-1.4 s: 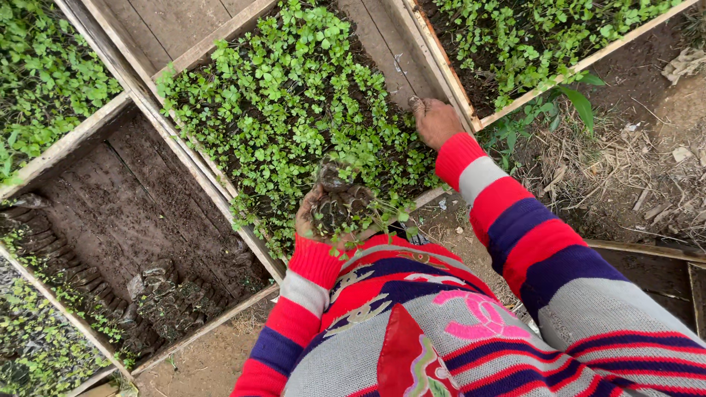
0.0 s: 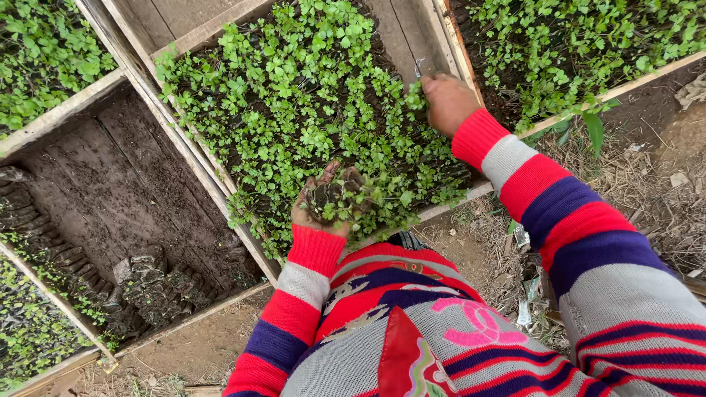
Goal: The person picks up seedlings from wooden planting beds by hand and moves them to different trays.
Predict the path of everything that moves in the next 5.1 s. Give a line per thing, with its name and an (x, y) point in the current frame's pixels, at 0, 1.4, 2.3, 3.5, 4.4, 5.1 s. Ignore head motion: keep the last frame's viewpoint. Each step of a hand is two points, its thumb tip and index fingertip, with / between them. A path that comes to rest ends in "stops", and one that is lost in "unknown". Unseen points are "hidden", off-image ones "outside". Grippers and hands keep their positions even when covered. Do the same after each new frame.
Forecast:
bunch of green seedlings in soil plugs: (340, 198) (389, 226) (408, 72) (414, 92) stops
left hand: (313, 185)/(336, 167) (355, 180)/(387, 192) (288, 203)/(337, 200) (276, 214)/(319, 210) (265, 230)/(309, 223) (271, 241)/(311, 231)
right hand: (443, 114)/(424, 91) (421, 215)/(352, 211) (435, 107)/(408, 48) (439, 64)/(424, 58) (450, 117)/(436, 107) (454, 153)/(462, 162)

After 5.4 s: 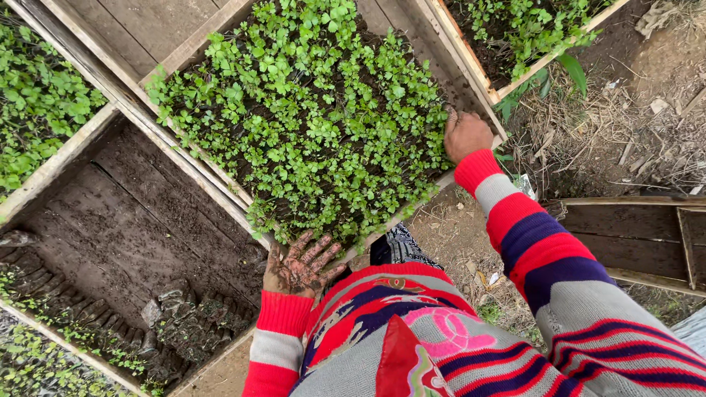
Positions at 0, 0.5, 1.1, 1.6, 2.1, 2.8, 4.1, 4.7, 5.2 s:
left hand: (282, 250)/(319, 234) (286, 231)/(326, 220) (250, 258)/(270, 247) (254, 251)/(270, 237) (262, 224)/(278, 211) (274, 239)/(282, 222) (291, 246)/(306, 232) (278, 374)/(282, 359) outside
right hand: (450, 116)/(458, 130) (472, 96)/(465, 102) (448, 98)/(433, 86) (437, 79)/(423, 68) (433, 52)/(417, 53) (448, 123)/(442, 137) (462, 102)/(477, 115) (336, 175)/(331, 164) (236, 321)/(231, 307)

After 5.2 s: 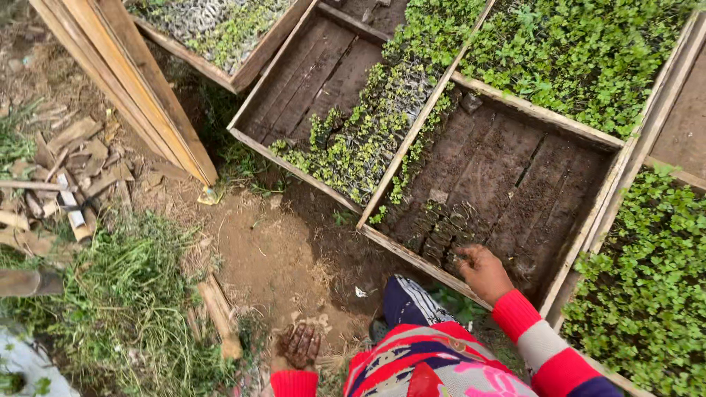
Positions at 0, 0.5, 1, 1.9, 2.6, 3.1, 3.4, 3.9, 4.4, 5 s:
bunch of green seedlings in soil plugs: hidden hidden hidden hidden outside (422, 1) (365, 0) (338, 29) (341, 32) (345, 51)
left hand: (279, 329)/(294, 322) (243, 239)/(257, 233) (263, 199)/(279, 198) (298, 118)/(311, 128) (306, 111)/(317, 120) (317, 88)/(326, 93) (321, 40)/(339, 43) (327, 37)/(348, 31) (323, 47)/(345, 40) (317, 64)/(338, 55)
right hand: (460, 265)/(459, 256) (367, 197)/(361, 192) (378, 167)/(375, 156) (396, 15)/outside (423, 15)/(422, 2) (405, 31)/(404, 15) (360, 35)/(349, 16) (364, 9)/outside (358, 40)/(367, 32) (371, 36)/(371, 36)

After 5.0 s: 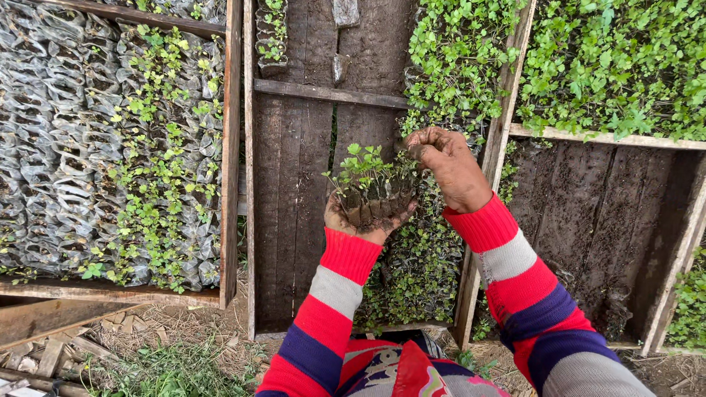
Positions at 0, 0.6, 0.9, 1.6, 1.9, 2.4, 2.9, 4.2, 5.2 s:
bunch of green seedlings in soil plugs: (373, 185) (339, 195) (331, 209) (331, 219) (328, 228) (340, 223) (473, 366) outside outside
bunch of green seedlings in soil plugs: hidden outside outside outside outside (383, 138) (510, 304) outside outside
left hand: (326, 205)/(352, 179) (301, 202)/(325, 181) (310, 211)/(325, 202) (319, 221)/(339, 213) (321, 223)/(342, 212) (335, 193)/(383, 192) (464, 300)/(489, 332) outside (669, 375)/(678, 374)
right hand: (412, 156)/(409, 153) (395, 69)/(388, 46) outside outside outside (410, 186)/(369, 173) (532, 339)/(487, 344) outside outside/(689, 386)

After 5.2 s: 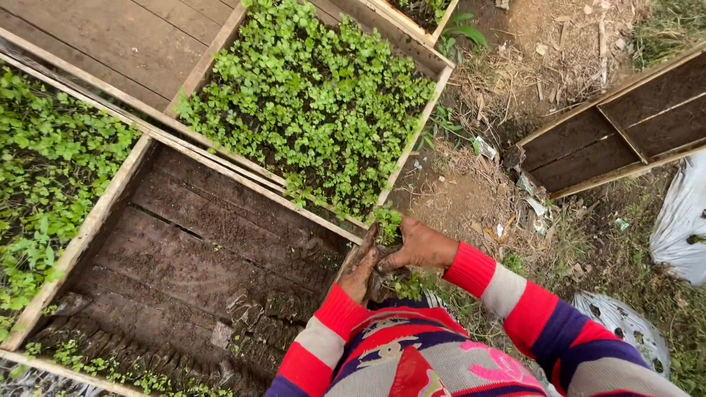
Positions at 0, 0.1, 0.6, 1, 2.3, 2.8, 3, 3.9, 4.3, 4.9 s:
bunch of green seedlings in soil plugs: (404, 287) (403, 276) (381, 162) (378, 120) (328, 102) (323, 93) (315, 93) (308, 87) (308, 83) (297, 67)
bunch of green seedlings in soil plugs: (385, 229) (383, 219) outside outside (322, 0) outside stops
small seedling plug: hidden hidden hidden hidden hidden hidden hidden outside (281, 8) (285, 6)
left hand: (356, 266)/(377, 239) (365, 256)/(373, 228) (360, 155)/(341, 132) (378, 138)/(340, 113) (310, 112)/(316, 98) (308, 105)/(314, 89) (304, 111)/(310, 88) (302, 99)/(312, 73) (306, 99)/(309, 75) (298, 76)/(296, 57)
right hand: (382, 273)/(398, 230) (382, 262)/(396, 228) (363, 65)/(338, 16) (348, 26)/outside (346, 37)/(331, 20) outside outside/(301, 6) outside (287, 5)/outside outside

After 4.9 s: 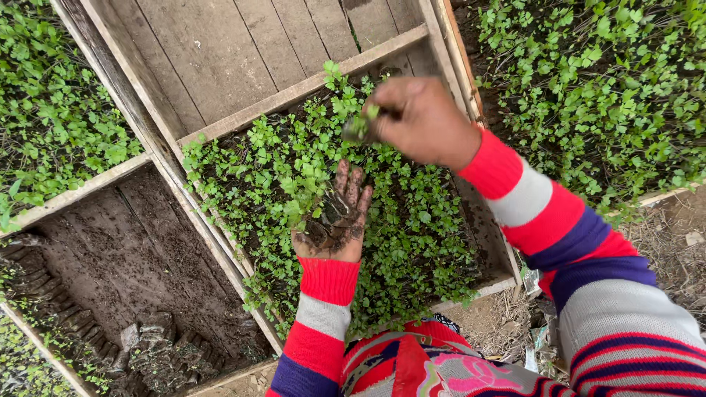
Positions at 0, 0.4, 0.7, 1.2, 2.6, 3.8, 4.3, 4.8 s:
bunch of green seedlings in soil plugs: (320, 207) (318, 218) (315, 228) (315, 232) (332, 229) (325, 235) (329, 215) (348, 201)
small seedling plug: (361, 125) (368, 134) (396, 81) (378, 84) (366, 82) stops
small seedling plug: hidden hidden hidden hidden (357, 201) (391, 90) stops
left hand: (300, 235)/(340, 179) (291, 240)/(326, 194) (290, 244)/(328, 209) (290, 260)/(329, 213) (314, 236)/(337, 212) (303, 236)/(324, 218) (313, 217)/(321, 190) (318, 201)/(332, 172)
right hand: (371, 122)/(368, 131) (376, 143)/(364, 140) (410, 90)/(394, 71) (393, 81)/(381, 71) (354, 218)/(352, 208) (429, 106)/(388, 79) (348, 204)/(346, 199) (335, 238)/(350, 214)

